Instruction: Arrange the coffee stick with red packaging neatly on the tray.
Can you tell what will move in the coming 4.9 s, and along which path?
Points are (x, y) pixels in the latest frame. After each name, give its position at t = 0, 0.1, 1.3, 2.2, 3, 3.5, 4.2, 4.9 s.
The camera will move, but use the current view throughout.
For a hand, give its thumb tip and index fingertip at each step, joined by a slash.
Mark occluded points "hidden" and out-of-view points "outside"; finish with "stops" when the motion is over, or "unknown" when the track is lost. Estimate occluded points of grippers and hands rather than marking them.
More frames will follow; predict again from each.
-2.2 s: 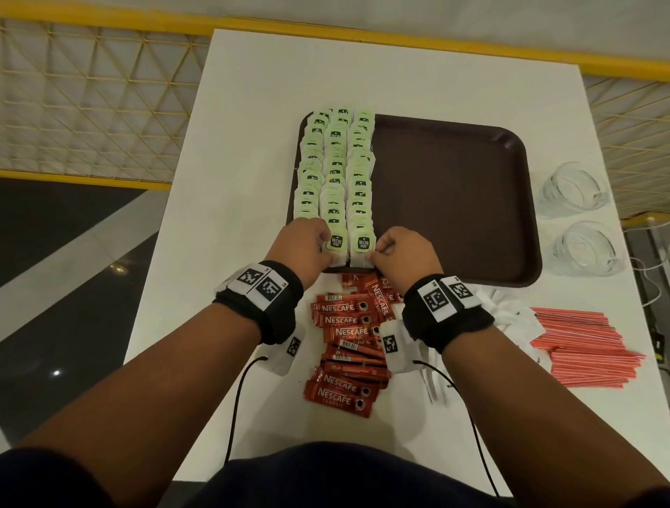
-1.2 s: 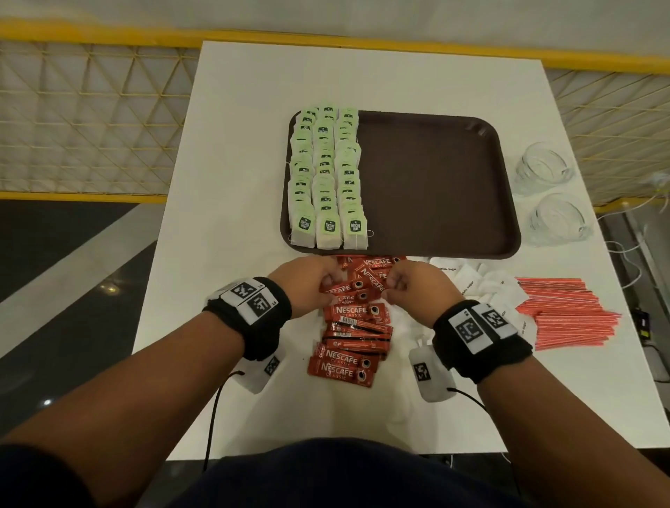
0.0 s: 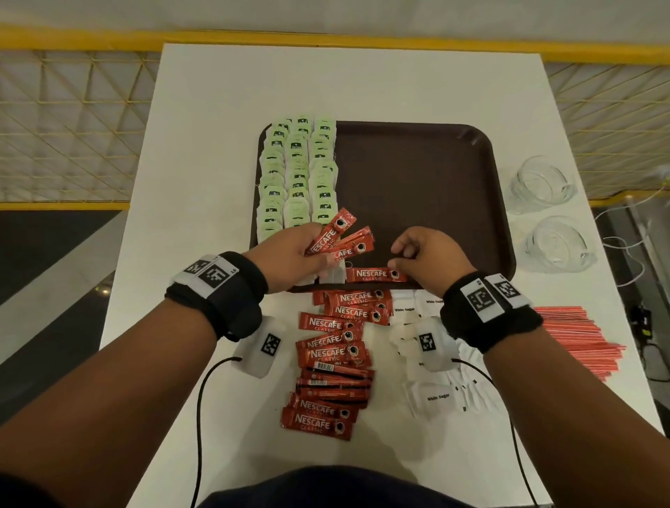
red Nescafe coffee stick: hidden hidden (360, 223) (377, 226) (377, 239) (371, 245) stops
red Nescafe coffee stick: hidden hidden (339, 204) (338, 196) (334, 195) (353, 213) (369, 225) (368, 232)
left hand: (340, 253)/(336, 248) (345, 252)/(340, 245) (345, 221)/(342, 223) (336, 206)/(339, 219) (345, 218)/(327, 202) (340, 215)/(342, 215) (321, 207)/(327, 208) (314, 275)/(313, 277)
right hand: (389, 260)/(393, 253) (384, 238)/(390, 241) (393, 210)/(391, 219) (403, 226)/(406, 213) (402, 233)/(401, 232) (397, 221)/(402, 223) (393, 217)/(392, 216) (365, 302)/(361, 297)

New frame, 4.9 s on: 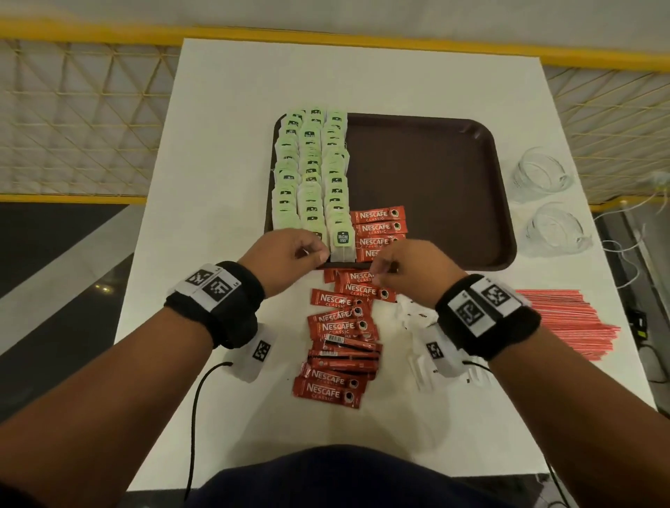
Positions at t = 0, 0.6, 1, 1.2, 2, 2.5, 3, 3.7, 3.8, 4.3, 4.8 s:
red Nescafe coffee stick: hidden hidden hidden hidden hidden (363, 191) (376, 190) (375, 203) stops
bunch of red coffee sticks: hidden hidden (333, 309) (335, 308) (362, 250) (346, 196) (329, 169) (333, 176) (336, 174) hidden hidden
red Nescafe coffee stick: hidden hidden hidden hidden hidden hidden hidden (363, 167) (363, 166) (366, 167) (372, 189)
left hand: (327, 251)/(326, 255) (317, 301)/(327, 280) (312, 313)/(314, 296) (315, 313)/(314, 300) (356, 234)/(365, 228) (353, 187)/(340, 186) (320, 157)/(312, 163) (341, 161)/(334, 168) (346, 160)/(340, 167) (336, 168)/(342, 162) (309, 147)/(310, 153)
right hand: (375, 278)/(372, 274) (358, 300)/(357, 293) (350, 315)/(348, 300) (347, 317)/(348, 306) (366, 264)/(366, 261) (386, 197)/(383, 190) (399, 181)/(400, 181) (383, 151)/(380, 167) (380, 159)/(380, 171) (394, 165)/(392, 160) (389, 182)/(396, 181)

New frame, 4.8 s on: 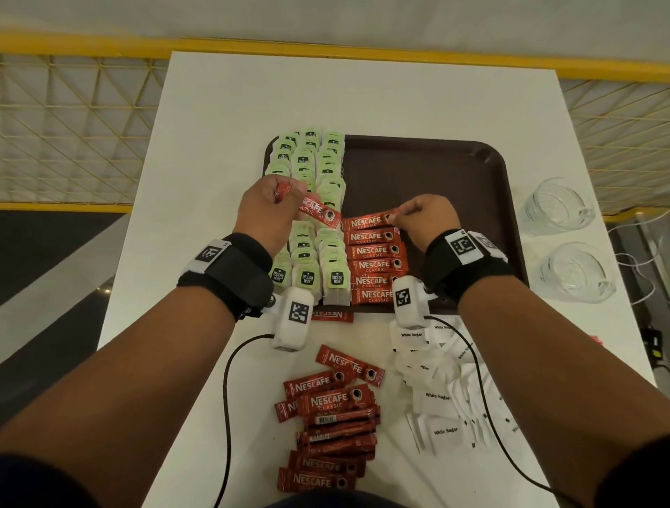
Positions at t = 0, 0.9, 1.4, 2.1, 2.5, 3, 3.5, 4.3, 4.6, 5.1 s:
red Nescafe coffee stick: (312, 206) (376, 201) (370, 208) stops
red Nescafe coffee stick: (351, 366) (351, 366) (351, 366) (343, 363) (345, 369) (382, 369) (388, 364) (399, 303) (397, 227) (373, 194)
bunch of red coffee sticks: hidden hidden hidden hidden (299, 345) (315, 375) (321, 372) (330, 309) (330, 233) (312, 199)
left hand: (299, 182)/(301, 187) (304, 189)/(311, 196) (314, 244)/(316, 250) (294, 342)/(314, 314) (279, 349)/(279, 337) (323, 390)/(306, 369) (322, 395)/(309, 368) (331, 313)/(325, 309) (334, 238)/(330, 234) (314, 203)/(313, 203)
right hand: (388, 213)/(396, 212) (405, 196)/(401, 198) (391, 213)/(398, 211) (369, 370)/(367, 360) (376, 370)/(378, 368) (405, 380)/(413, 380) (411, 375)/(419, 374) (425, 310)/(425, 305) (426, 230)/(421, 227) (393, 187)/(401, 184)

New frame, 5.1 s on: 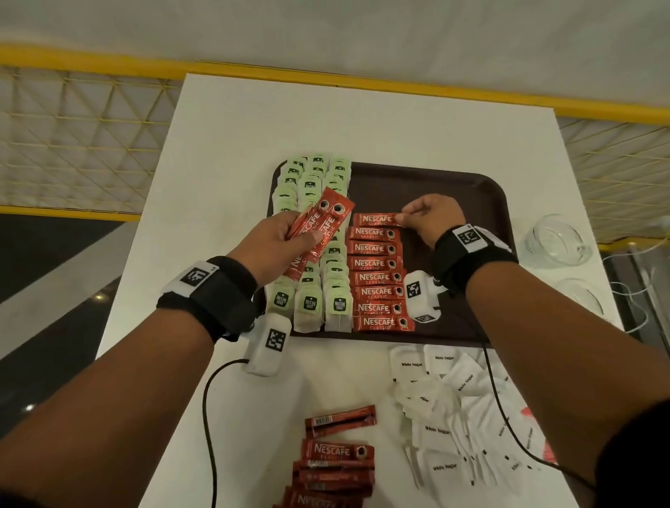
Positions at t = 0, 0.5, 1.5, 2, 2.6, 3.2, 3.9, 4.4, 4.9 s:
bunch of red coffee sticks: (318, 225) (331, 222) (322, 188) (343, 191) (335, 183) (333, 179) (318, 178) (330, 184) (332, 181)
red Nescafe coffee stick: hidden hidden hidden hidden (380, 174) (377, 202) stops
left hand: (320, 230)/(319, 229) (334, 228)/(331, 228) (330, 186)/(328, 197) (353, 202)/(338, 217) (348, 191)/(337, 203) (340, 186)/(329, 206) (337, 179)/(330, 188) (352, 195)/(329, 185) (348, 173)/(330, 182)
right hand: (396, 215)/(405, 212) (381, 185)/(385, 195) (393, 203)/(398, 207) (370, 180)/(368, 177) (398, 176)/(399, 175) (395, 200)/(401, 200) (404, 181)/(402, 176) (389, 171)/(395, 176) (385, 178)/(381, 177)

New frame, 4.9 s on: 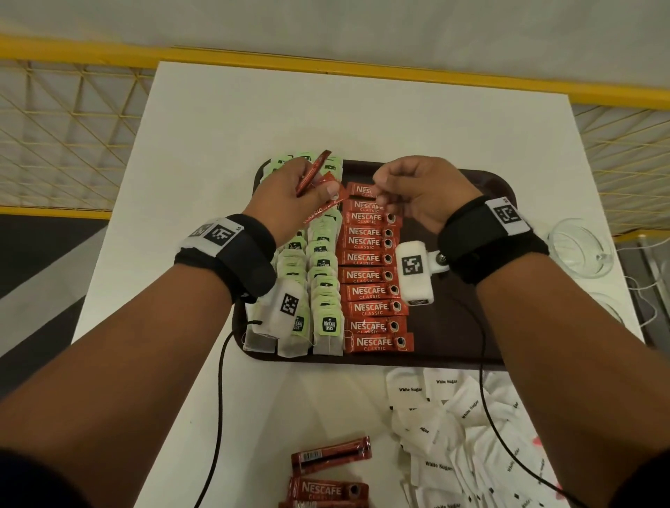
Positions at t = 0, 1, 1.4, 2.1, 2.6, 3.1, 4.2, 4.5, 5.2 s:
bunch of red coffee sticks: (318, 185) (306, 189) (341, 224) hidden hidden hidden hidden hidden hidden
red Nescafe coffee stick: hidden hidden (360, 231) (383, 341) (384, 347) stops
red Nescafe coffee stick: hidden hidden hidden (330, 274) (371, 319) (368, 308) (373, 317) (377, 330) (377, 330)
bunch of red coffee sticks: (329, 482) (329, 482) (329, 482) (329, 482) (329, 482) (329, 482) (329, 482) (329, 482) (330, 463)
left hand: (337, 176)/(317, 186) (298, 189)/(309, 193) (350, 231)/(359, 227) (319, 271)/(320, 292) (352, 322)/(354, 318) (370, 326)/(361, 321) (303, 350)/(302, 347) (283, 413)/(283, 408) outside/(324, 447)
right hand: (380, 181)/(375, 180) (408, 175)/(407, 180) (371, 222)/(371, 225) (409, 332)/(414, 331) (396, 314)/(397, 322) (385, 305)/(387, 288) (403, 316)/(399, 310) (403, 339)/(400, 333) (345, 482)/(336, 445)

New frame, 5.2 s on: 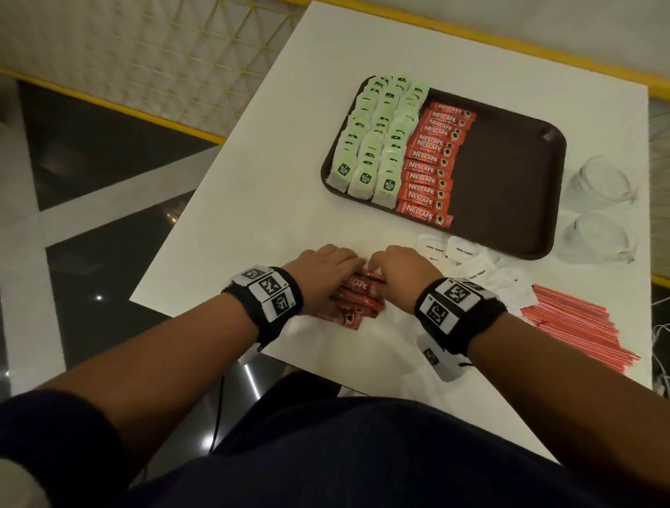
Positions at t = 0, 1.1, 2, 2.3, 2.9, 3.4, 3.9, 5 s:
bunch of red coffee sticks: (357, 295) (379, 196) (408, 160) (405, 130) (390, 144) (399, 153) (395, 127) (387, 131)
red Nescafe coffee stick: hidden hidden (419, 170) (428, 168) (425, 194) (428, 176) stops
red Nescafe coffee stick: hidden hidden hidden hidden hidden (417, 157) (432, 133) (425, 178)
left hand: (344, 315)/(362, 261) (399, 197)/(404, 185) (423, 163)/(422, 149) (418, 136)/(414, 129) (405, 136)/(406, 138) (415, 145)/(417, 148) (407, 126)/(410, 129) (397, 129)/(394, 131)
right hand: (371, 285)/(370, 267) (377, 232)/(387, 241) (440, 158)/(437, 160) (451, 166)/(449, 172) (447, 189)/(453, 197) (437, 138)/(438, 148) (460, 125)/(447, 140) (442, 176)/(451, 171)

